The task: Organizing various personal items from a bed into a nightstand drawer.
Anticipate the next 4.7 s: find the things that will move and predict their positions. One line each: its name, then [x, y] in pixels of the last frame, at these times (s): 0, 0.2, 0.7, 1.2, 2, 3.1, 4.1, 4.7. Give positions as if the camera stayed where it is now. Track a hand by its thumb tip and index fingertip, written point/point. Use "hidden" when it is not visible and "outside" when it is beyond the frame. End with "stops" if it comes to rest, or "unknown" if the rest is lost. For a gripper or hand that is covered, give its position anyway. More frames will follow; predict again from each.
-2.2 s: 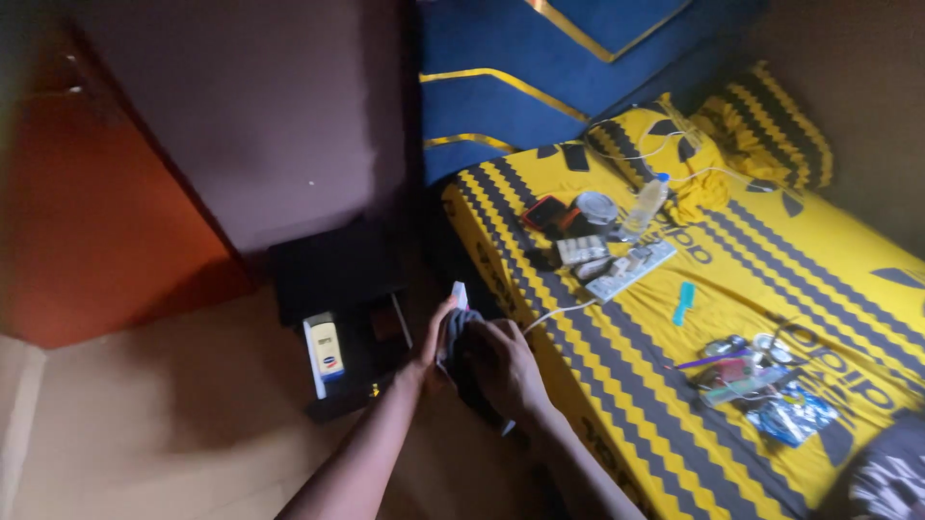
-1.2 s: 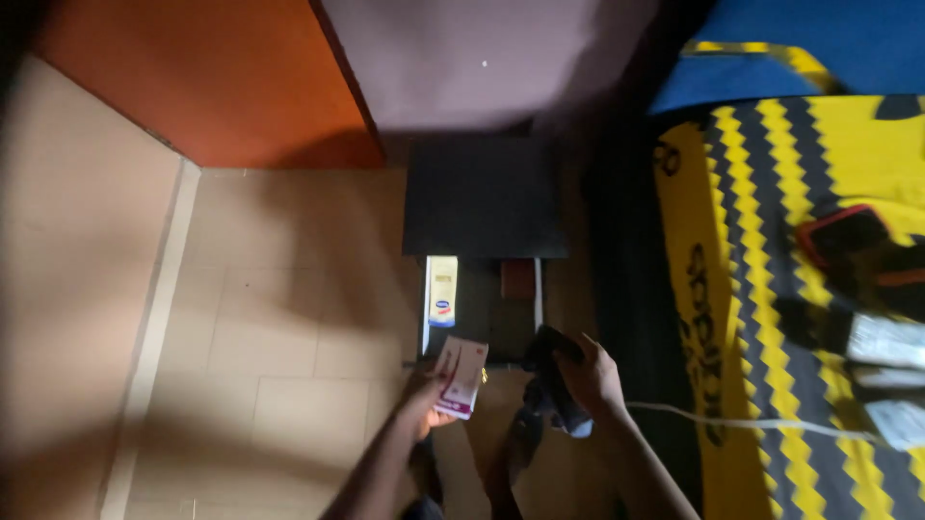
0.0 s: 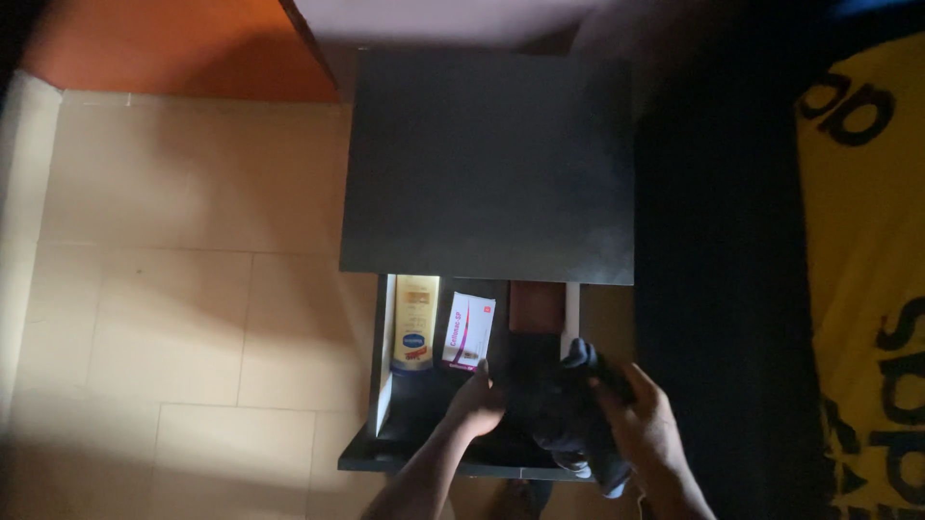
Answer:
white and magenta medicine box: [468, 331] [468, 319] [462, 312] [467, 293] stops
dark gray cloth: [575, 416] [603, 411] [622, 445] [662, 473] outside outside outside outside
left hand: [501, 397]/[494, 371] [504, 352]/[482, 338] [495, 388]/[487, 378] [468, 384]/[469, 361] [756, 350]/[793, 237] outside outside outside
right hand: [598, 383]/[598, 372] [624, 379]/[622, 370] [646, 410]/[644, 404] [699, 442]/[699, 414] outside outside outside outside

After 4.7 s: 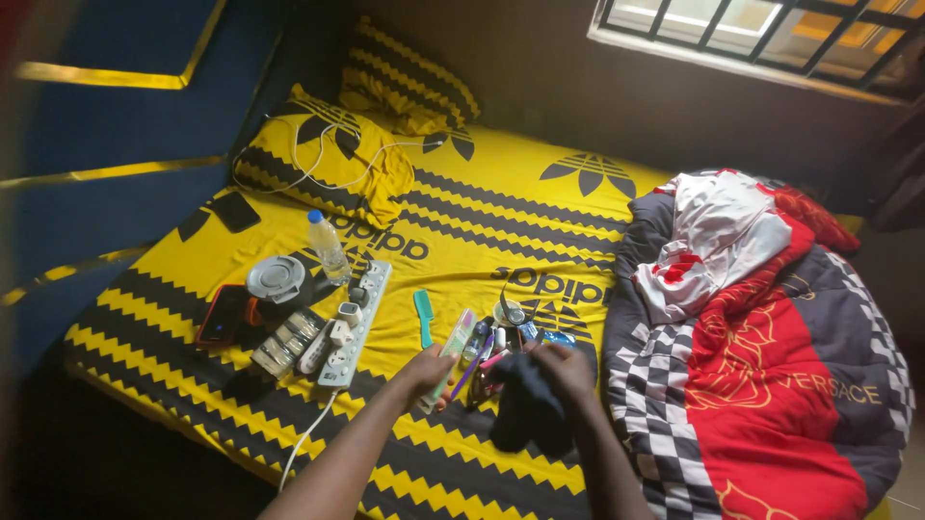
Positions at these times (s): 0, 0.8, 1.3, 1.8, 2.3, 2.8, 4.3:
dark gray cloth: [526, 404] outside outside outside outside outside outside
green toothbrush in clear case: [448, 358] [269, 458] outside outside outside outside outside
left hand: [454, 355]/[447, 350] [264, 479]/[295, 487] outside outside outside outside outside
right hand: [532, 347]/[531, 354] outside outside outside outside outside outside

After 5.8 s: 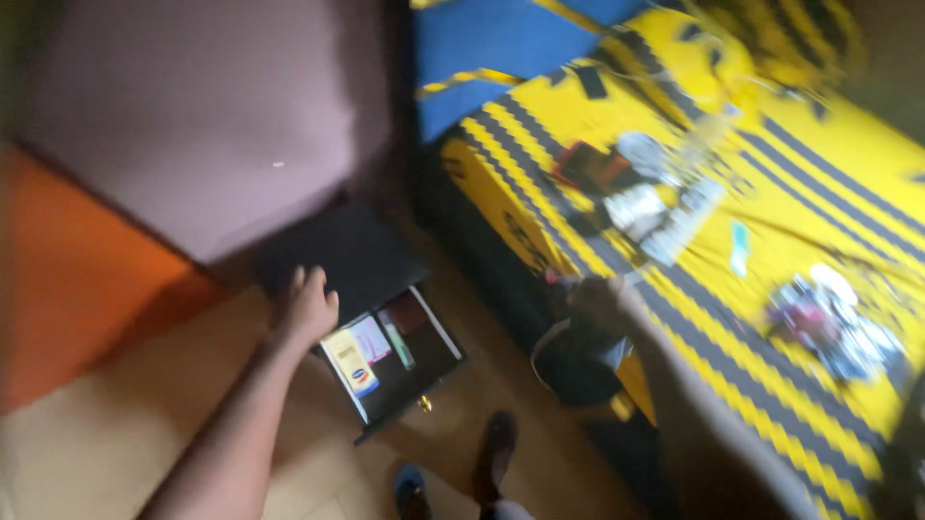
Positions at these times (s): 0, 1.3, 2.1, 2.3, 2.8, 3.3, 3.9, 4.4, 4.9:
dark gray cloth: [581, 358] outside [860, 436] [814, 382] [719, 371] [719, 370] [742, 370] [751, 380] [757, 436]
silver wristwatch: hidden hidden hidden hidden hidden [848, 371] [904, 390] [816, 309] [749, 265]
left hand: [334, 294]/[323, 278] [758, 333]/[764, 282] [755, 340]/[741, 325] [792, 362]/[786, 352] [729, 367]/[689, 348] [726, 375]/[691, 355] [758, 362]/[760, 327] [799, 333]/[796, 328] [736, 284]/[730, 282]
right hand: [575, 305]/[576, 309] outside [859, 406]/[874, 394] [849, 358]/[834, 341] [818, 354]/[837, 365] [822, 376]/[817, 373] [870, 396]/[863, 385] [821, 326]/[804, 314] [743, 399]/[737, 363]

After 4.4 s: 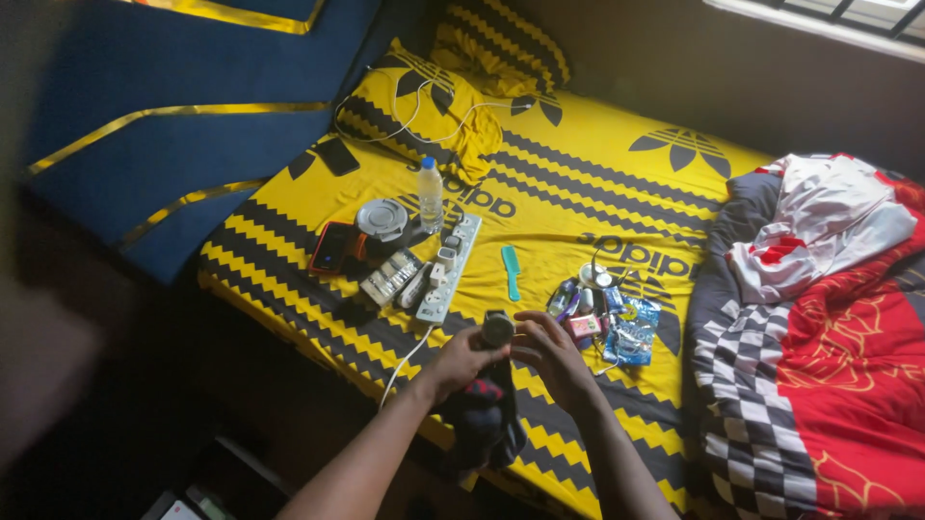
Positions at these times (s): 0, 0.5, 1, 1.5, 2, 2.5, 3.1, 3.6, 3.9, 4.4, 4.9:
dark gray cloth: [484, 419] [521, 466] [563, 378] [593, 423] [500, 440] [361, 503] [260, 493] [275, 470] [275, 473] [346, 444] [504, 380]
silver wristwatch: [496, 331] [432, 307] [478, 337] [532, 371] [449, 382] outside outside outside outside stops
left hand: [509, 350]/[512, 341] [443, 323]/[444, 319] [520, 394]/[533, 362] [524, 380]/[525, 388] [454, 404]/[458, 393] outside outside outside outside outside [217, 425]/[208, 412]
right hand: [519, 337]/[516, 322] [496, 434]/[489, 393] [546, 369]/[555, 339] [586, 399]/[588, 382] [486, 422]/[483, 397] [306, 462]/[289, 444] [230, 467]/[221, 453] [254, 457]/[247, 445] [246, 460]/[249, 453] [316, 410]/[310, 394] [481, 342]/[479, 336]

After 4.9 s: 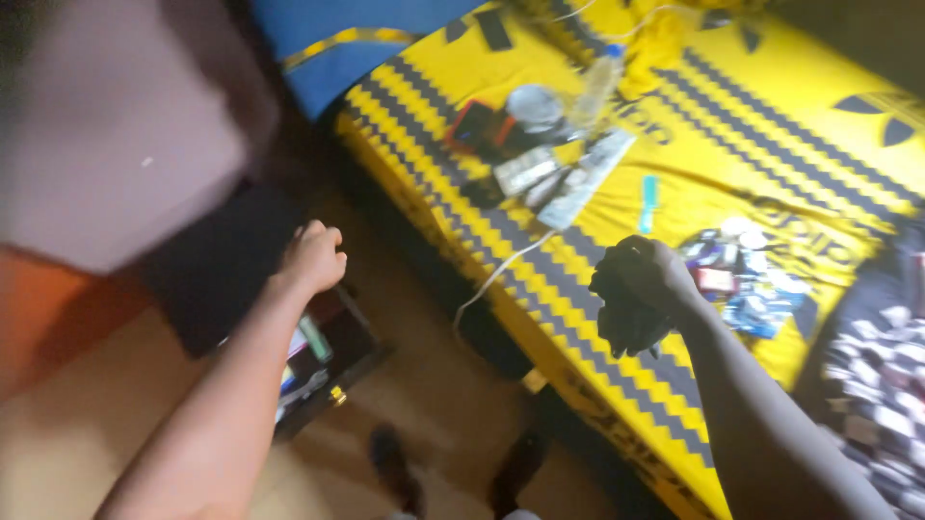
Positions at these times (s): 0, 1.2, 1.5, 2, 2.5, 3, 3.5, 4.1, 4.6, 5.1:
dark gray cloth: [630, 300] [742, 342] [728, 338] [712, 318] [565, 332] [441, 347] [398, 335] [410, 321] [470, 324] [603, 295]
small pink soap box: [714, 279] [714, 279] [703, 273] [672, 266] [460, 293] [325, 343] [297, 374] [364, 365] [335, 353] [335, 353]
left hand: [343, 256]/[337, 242] [535, 295]/[524, 289] [510, 321]/[499, 319] [590, 313]/[575, 320] [459, 280]/[446, 273] [324, 342]/[326, 331] [306, 374]/[303, 371] [371, 370]/[359, 370] [349, 372]/[343, 365] [352, 250]/[352, 237]
right hand: [619, 255]/[614, 250] [739, 300]/[726, 283] [727, 278]/[718, 263] [680, 287]/[677, 285] [528, 300]/[531, 295] [399, 328]/[408, 326] [358, 322]/[371, 317] [382, 317]/[389, 318] [443, 315]/[449, 309] [585, 278]/[589, 282]

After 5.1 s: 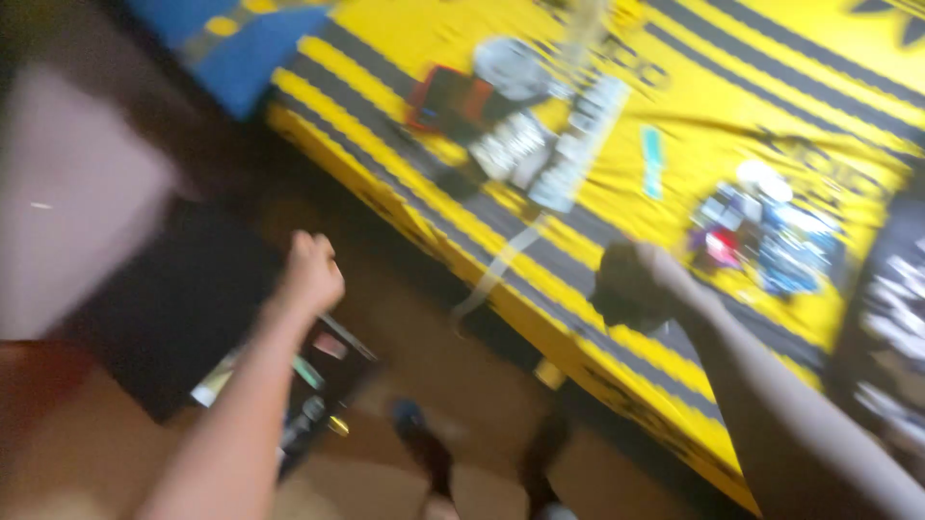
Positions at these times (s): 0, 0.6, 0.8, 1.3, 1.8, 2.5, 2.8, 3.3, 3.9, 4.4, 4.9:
dark gray cloth: [630, 290] [825, 362] [809, 351] [788, 338] [800, 364] [562, 450] [538, 475] [595, 473] [595, 487] [529, 444] [420, 405]
blue plastic packet: [796, 251] [796, 251] [796, 251] [789, 269] [785, 283] [567, 335] [527, 359] [558, 344] [532, 380] [382, 367] [287, 430]
left hand: [330, 268]/[328, 251] [544, 219]/[536, 194] [581, 243]/[572, 226] [567, 287]/[554, 277] [714, 301]/[696, 303] [548, 355]/[542, 338] [503, 351]/[500, 343] [543, 367]/[531, 334] [506, 377]/[511, 371] [389, 398]/[371, 375] [271, 438]/[275, 429]
right hand: [607, 274]/[611, 276] [809, 307]/[804, 307] [809, 292]/[803, 290] [805, 289]/[799, 285] [834, 310]/[812, 295] [593, 373]/[582, 370] [544, 399]/[536, 392] [600, 392]/[586, 389] [565, 416]/[563, 412] [480, 394]/[477, 387] [382, 375]/[382, 379]

